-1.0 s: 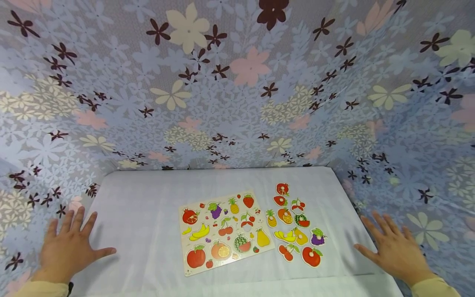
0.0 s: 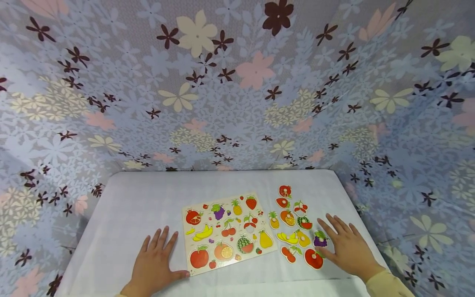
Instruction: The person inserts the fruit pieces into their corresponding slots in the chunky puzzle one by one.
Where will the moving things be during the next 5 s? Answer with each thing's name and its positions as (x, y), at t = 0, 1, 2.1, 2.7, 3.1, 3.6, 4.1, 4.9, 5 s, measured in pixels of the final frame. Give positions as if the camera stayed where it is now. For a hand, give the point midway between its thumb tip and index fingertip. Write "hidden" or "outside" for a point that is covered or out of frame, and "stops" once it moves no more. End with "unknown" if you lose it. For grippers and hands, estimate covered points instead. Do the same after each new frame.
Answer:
yellow banana puzzle piece: (288, 238) (288, 238) (285, 236) (282, 234) (275, 231) (255, 227) (223, 230) (200, 235) (200, 235)
left hand: (189, 252) (203, 256) (202, 257) (201, 257) stops
right hand: (322, 233) (293, 241) (290, 239) (288, 236) (280, 233) (262, 229) (230, 230) (208, 232) (208, 232)

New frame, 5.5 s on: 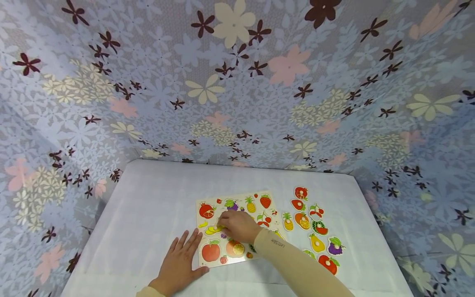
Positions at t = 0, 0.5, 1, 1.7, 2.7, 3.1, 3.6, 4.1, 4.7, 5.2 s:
red cherry puzzle piece: (309, 253) (309, 253) (309, 253) (309, 253) (309, 253) (307, 262) (305, 260) (305, 259) (300, 250) (274, 238)
right hand: (226, 228) (226, 228) (227, 227) (265, 230) (309, 258) (307, 261) (305, 257) (306, 255) (301, 246) (278, 235)

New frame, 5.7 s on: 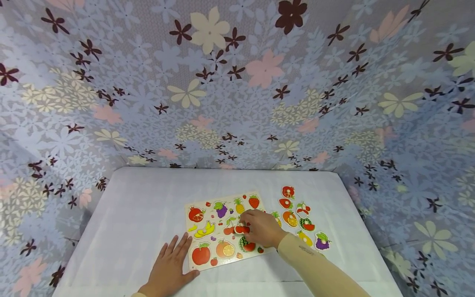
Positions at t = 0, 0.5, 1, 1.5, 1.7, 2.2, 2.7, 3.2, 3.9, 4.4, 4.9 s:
red cherry puzzle piece: (242, 229) (232, 229) stops
right hand: (249, 228) (237, 227) (235, 228) (235, 227) (235, 227) (240, 225) (272, 221) (284, 223) (280, 223) stops

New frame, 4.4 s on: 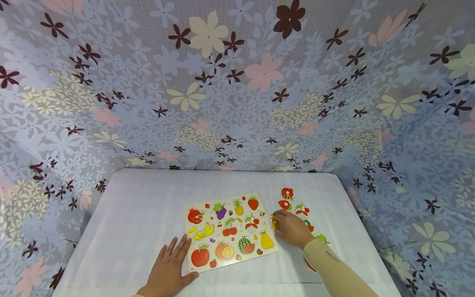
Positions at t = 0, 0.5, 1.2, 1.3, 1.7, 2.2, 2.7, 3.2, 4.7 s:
pineapple puzzle piece: (275, 223) (275, 223) (274, 221) (274, 221) (275, 219) (266, 215) (252, 209) (242, 208) (238, 208)
right hand: (279, 225) (279, 225) (279, 223) (279, 223) (279, 221) (271, 216) (257, 212) (247, 210) (242, 209)

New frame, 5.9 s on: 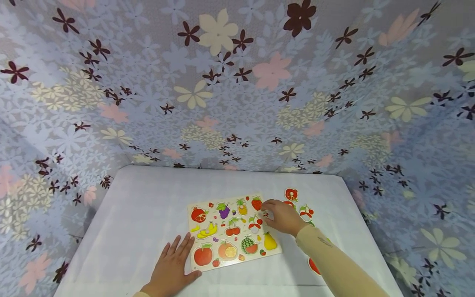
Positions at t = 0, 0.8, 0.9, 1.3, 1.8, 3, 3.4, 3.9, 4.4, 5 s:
yellow pear puzzle piece: hidden (307, 244) (307, 244) (307, 244) (308, 244) (307, 243) (306, 243) (305, 242) (301, 238) (279, 238)
right hand: (268, 215) (303, 233) (306, 236) (308, 244) (307, 245) (307, 245) (307, 246) (306, 245) (302, 241) (282, 240)

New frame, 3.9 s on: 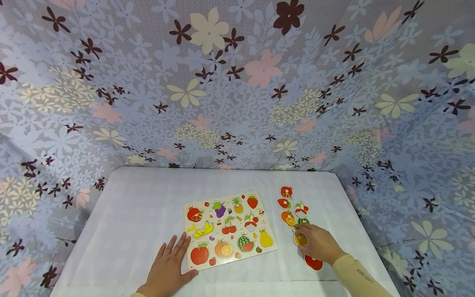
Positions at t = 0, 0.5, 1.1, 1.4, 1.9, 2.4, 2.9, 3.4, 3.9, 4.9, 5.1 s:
yellow pear puzzle piece: (301, 238) (296, 235) (275, 235) (270, 236) (267, 239) stops
right hand: (302, 241) (298, 238) (278, 237) (273, 239) (269, 241) (268, 241) (269, 241) (270, 240) (282, 235) (295, 224) (294, 222)

